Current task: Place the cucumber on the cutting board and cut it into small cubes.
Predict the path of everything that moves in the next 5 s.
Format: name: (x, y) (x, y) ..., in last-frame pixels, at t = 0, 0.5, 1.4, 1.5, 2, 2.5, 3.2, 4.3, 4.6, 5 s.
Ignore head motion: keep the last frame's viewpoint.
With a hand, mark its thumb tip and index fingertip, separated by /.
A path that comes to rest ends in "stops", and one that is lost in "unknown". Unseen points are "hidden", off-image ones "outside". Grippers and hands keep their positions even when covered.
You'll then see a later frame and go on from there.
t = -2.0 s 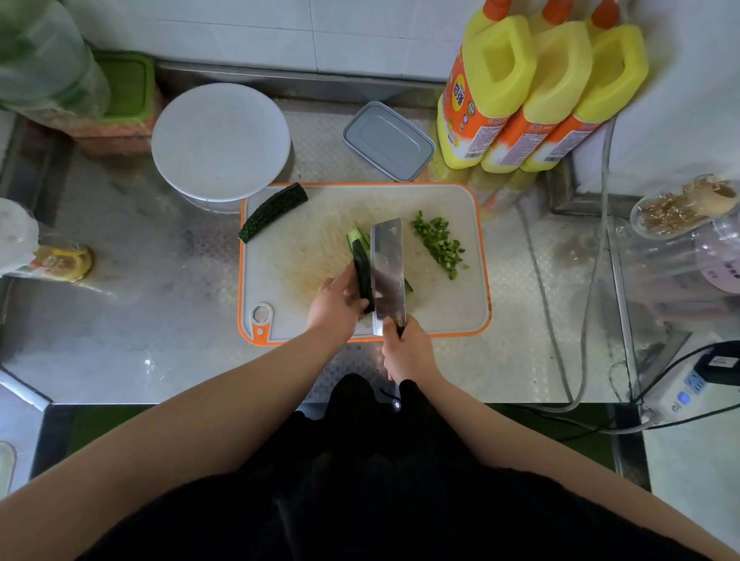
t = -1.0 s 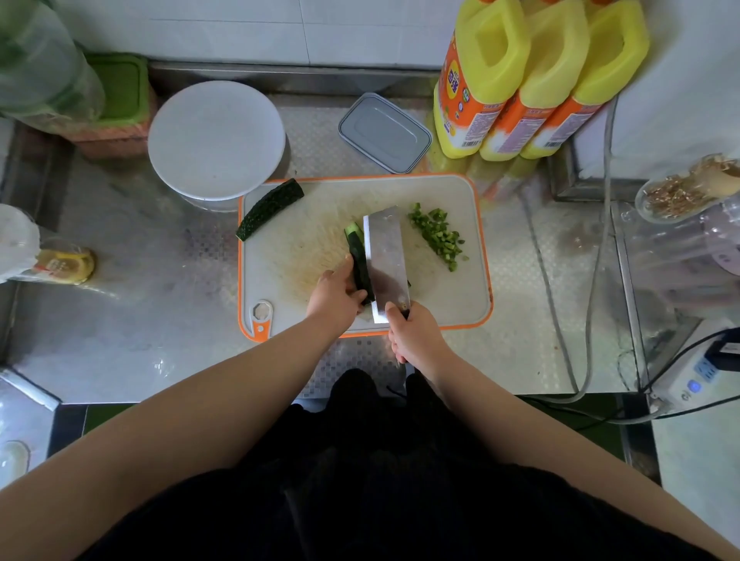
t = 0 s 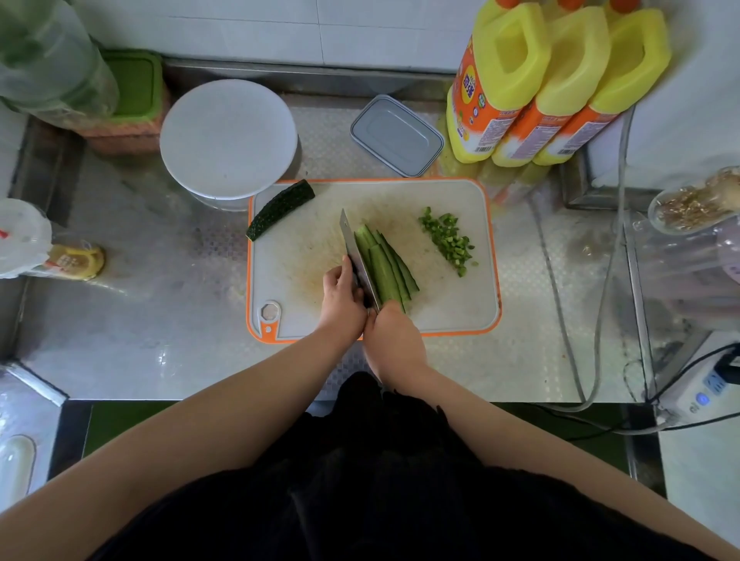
steel cleaver: (360, 261) (362, 260) (359, 249) (360, 248) (358, 250) (366, 273) (367, 274) (419, 249) (449, 257) (447, 263)
dark-skinned cucumber piece: (354, 275) (355, 271) (355, 269) (356, 269) (355, 274) (362, 279) (364, 281) (361, 276) (377, 282) (378, 290)
left hand: (356, 285)/(345, 255) (356, 288)/(345, 253) (364, 285)/(351, 258) (361, 286)/(349, 255) (359, 289)/(348, 258) (361, 293)/(349, 256) (363, 290)/(348, 257) (367, 289)/(352, 258) (366, 282)/(377, 251) (360, 299)/(375, 286)
right hand: (377, 311)/(382, 318) (376, 307)/(383, 316) (375, 296)/(381, 301) (374, 295)/(380, 300) (372, 295)/(380, 299) (386, 326)/(392, 321) (387, 321)/(394, 321) (423, 304)/(426, 318) (447, 309)/(444, 319) (449, 316)/(449, 330)

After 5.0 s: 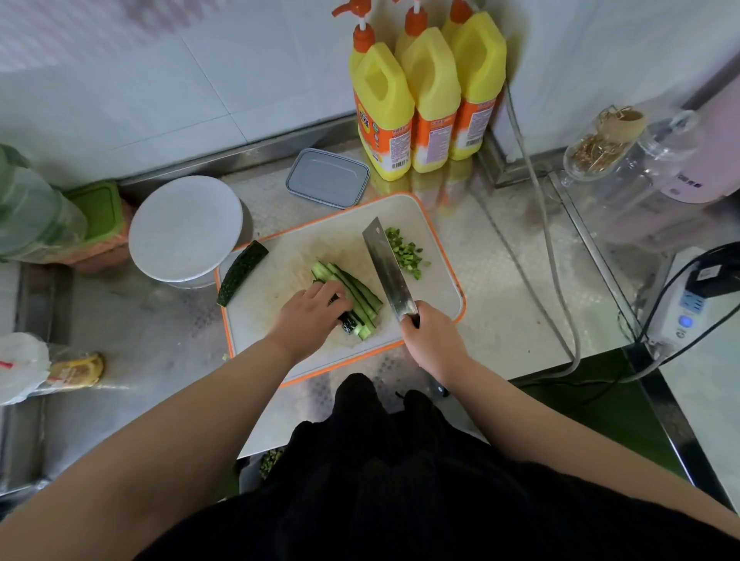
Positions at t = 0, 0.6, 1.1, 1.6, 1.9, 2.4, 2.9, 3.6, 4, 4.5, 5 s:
steel cleaver: (391, 271) (359, 277) (299, 311) (298, 324) (296, 323) (298, 329) (295, 327) (291, 329) (289, 328) (298, 312) (290, 329)
dark-skinned cucumber piece: (345, 315) (330, 330) (314, 344) (306, 340) stops
left hand: (330, 328)/(340, 312) (325, 335)/(338, 322) (298, 360)/(307, 338) (300, 355)/(302, 344) (303, 349)/(305, 344) (305, 346)/(307, 345) (306, 345)/(308, 345) (307, 348)/(307, 346) (307, 348)/(307, 347) (304, 346)/(303, 347) (300, 346)/(303, 347)
right hand: (408, 317)/(412, 330) (384, 319)/(395, 330) (341, 330)/(347, 336) (336, 340)/(348, 342) (333, 337)/(349, 344) (345, 341)/(352, 348) (345, 342)/(348, 348) (332, 341)/(345, 347) (344, 337)/(343, 341) (326, 339)/(347, 341) (329, 344)/(343, 349)

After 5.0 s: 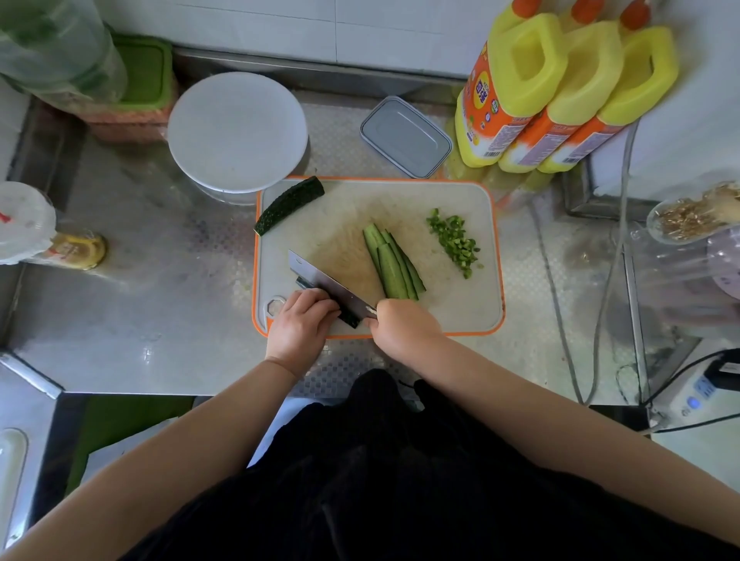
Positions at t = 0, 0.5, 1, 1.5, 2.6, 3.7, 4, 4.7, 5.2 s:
steel cleaver: (332, 287) (325, 288) (334, 278) (328, 291) (335, 277) (319, 289) (325, 281) (337, 275) (328, 328)
left hand: (334, 306)/(333, 307) (332, 306)/(332, 305) (333, 307)/(330, 308) (332, 309)/(330, 309) (328, 305)/(326, 306) (327, 307)/(325, 308) (328, 307)/(327, 306) (325, 303)/(320, 295) (335, 291)/(324, 304)
right hand: (368, 316)/(381, 326) (373, 320)/(373, 325) (363, 312)/(379, 323) (370, 320)/(375, 326) (363, 313)/(380, 320) (372, 323)/(367, 325) (357, 316)/(372, 322) (367, 311)/(389, 327) (360, 326)/(370, 314)

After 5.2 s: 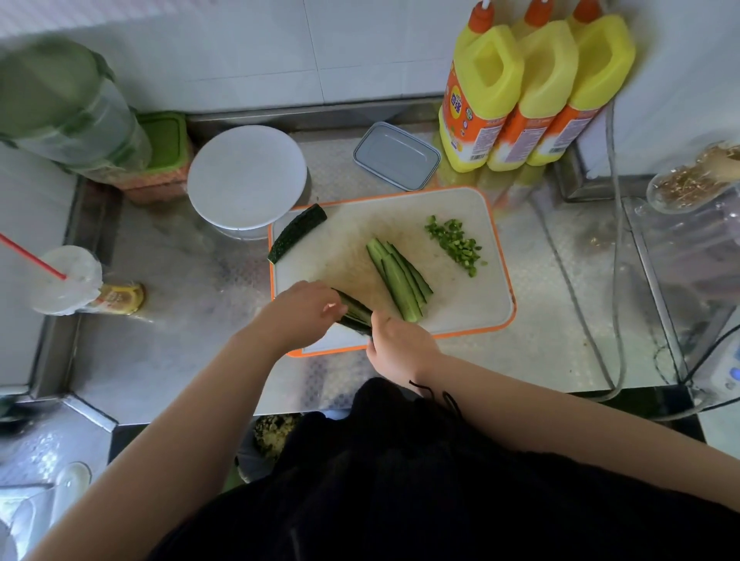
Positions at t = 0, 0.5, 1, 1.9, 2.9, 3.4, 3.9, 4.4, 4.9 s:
steel cleaver: (342, 339) (350, 325) (361, 307) (466, 232) (421, 262) (421, 273) (405, 280) (402, 280) (392, 276)
dark-skinned cucumber piece: (350, 312) (352, 308) (348, 314) (348, 314) (354, 307) (370, 297) (359, 309) (359, 308) (370, 298)
long pale cucumber slices: (399, 279) (399, 279) (399, 279) (398, 289) (349, 241) stops
left hand: (343, 303)/(336, 317) (353, 289)/(344, 305) (339, 243)/(341, 237) (393, 296)/(408, 266) (363, 311)/(354, 296) (378, 301)/(363, 293) (344, 340)/(337, 297) (348, 331)/(340, 310) (374, 308)/(366, 289)
right hand: (372, 334)/(380, 321) (374, 336)/(377, 315) (399, 321)/(408, 317) (475, 281)/(480, 285) (445, 308)/(453, 311) (450, 314)/(460, 315) (443, 308)/(449, 313) (437, 308)/(444, 312) (429, 301)/(436, 309)

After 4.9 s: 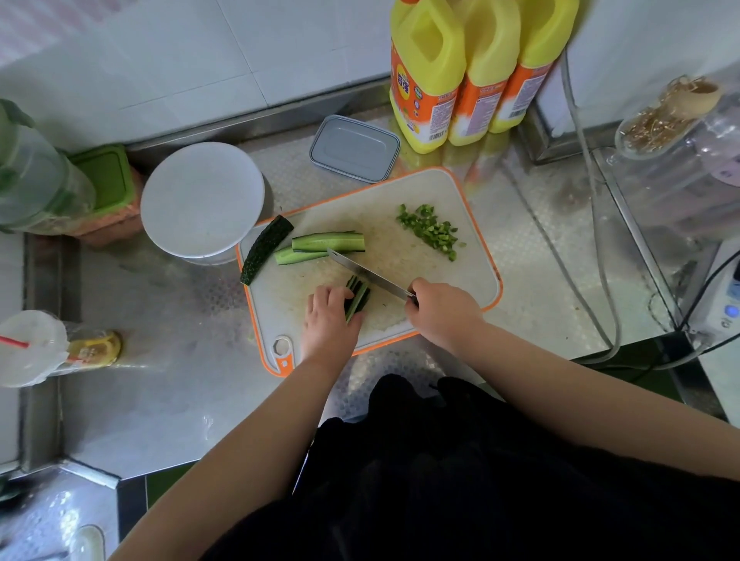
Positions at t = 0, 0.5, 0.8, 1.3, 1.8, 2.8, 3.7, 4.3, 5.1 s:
steel cleaver: (370, 276) (363, 271) (355, 277) (352, 271) (347, 284) (346, 288) (342, 290) (350, 274) (345, 285)
left hand: (359, 312)/(347, 294) (357, 297)/(343, 290) (358, 302)/(353, 301) (360, 297)/(356, 300) (359, 306)/(356, 305) (356, 307)/(352, 309) (354, 310)/(352, 312) (351, 312)/(350, 314) (351, 316)/(347, 319)
right hand: (412, 296)/(421, 302) (406, 289)/(417, 297) (397, 293)/(409, 302) (391, 290)/(405, 299) (400, 304)/(401, 309) (401, 309)/(400, 315) (393, 311)/(395, 318) (384, 300)/(398, 313) (379, 312)/(394, 318)

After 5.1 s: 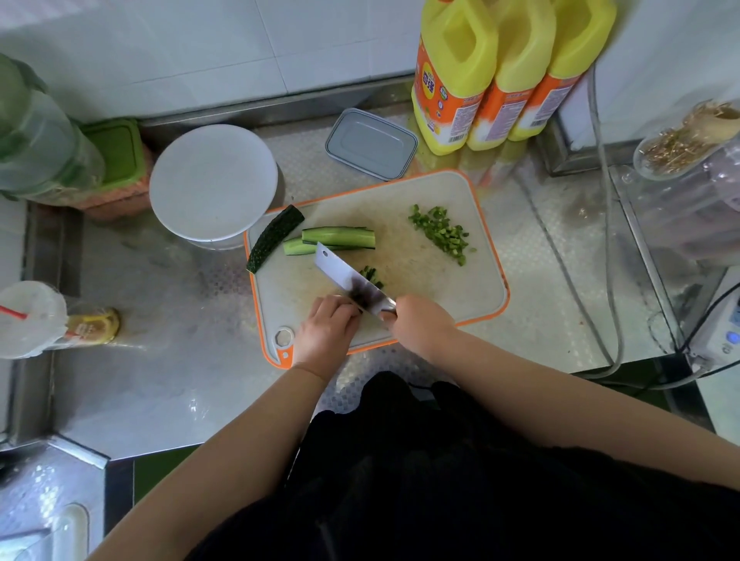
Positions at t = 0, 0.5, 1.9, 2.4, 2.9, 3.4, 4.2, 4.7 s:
steel cleaver: (353, 281) (338, 295) (331, 290) (341, 286) (325, 303) (349, 275) (329, 293) (328, 289)
dark-skinned cucumber piece: (353, 305) (348, 309) (347, 316) stops
left hand: (356, 313)/(352, 316) (351, 319)/(346, 324) (348, 320)/(346, 323) (345, 329)/(343, 328) stops
right hand: (385, 311)/(399, 318) (383, 319)/(388, 327) (368, 317)/(379, 320) (379, 312)/(393, 321) (371, 325)/(377, 334) (380, 300)/(395, 305) (370, 314)/(387, 324) (366, 316)/(379, 321)

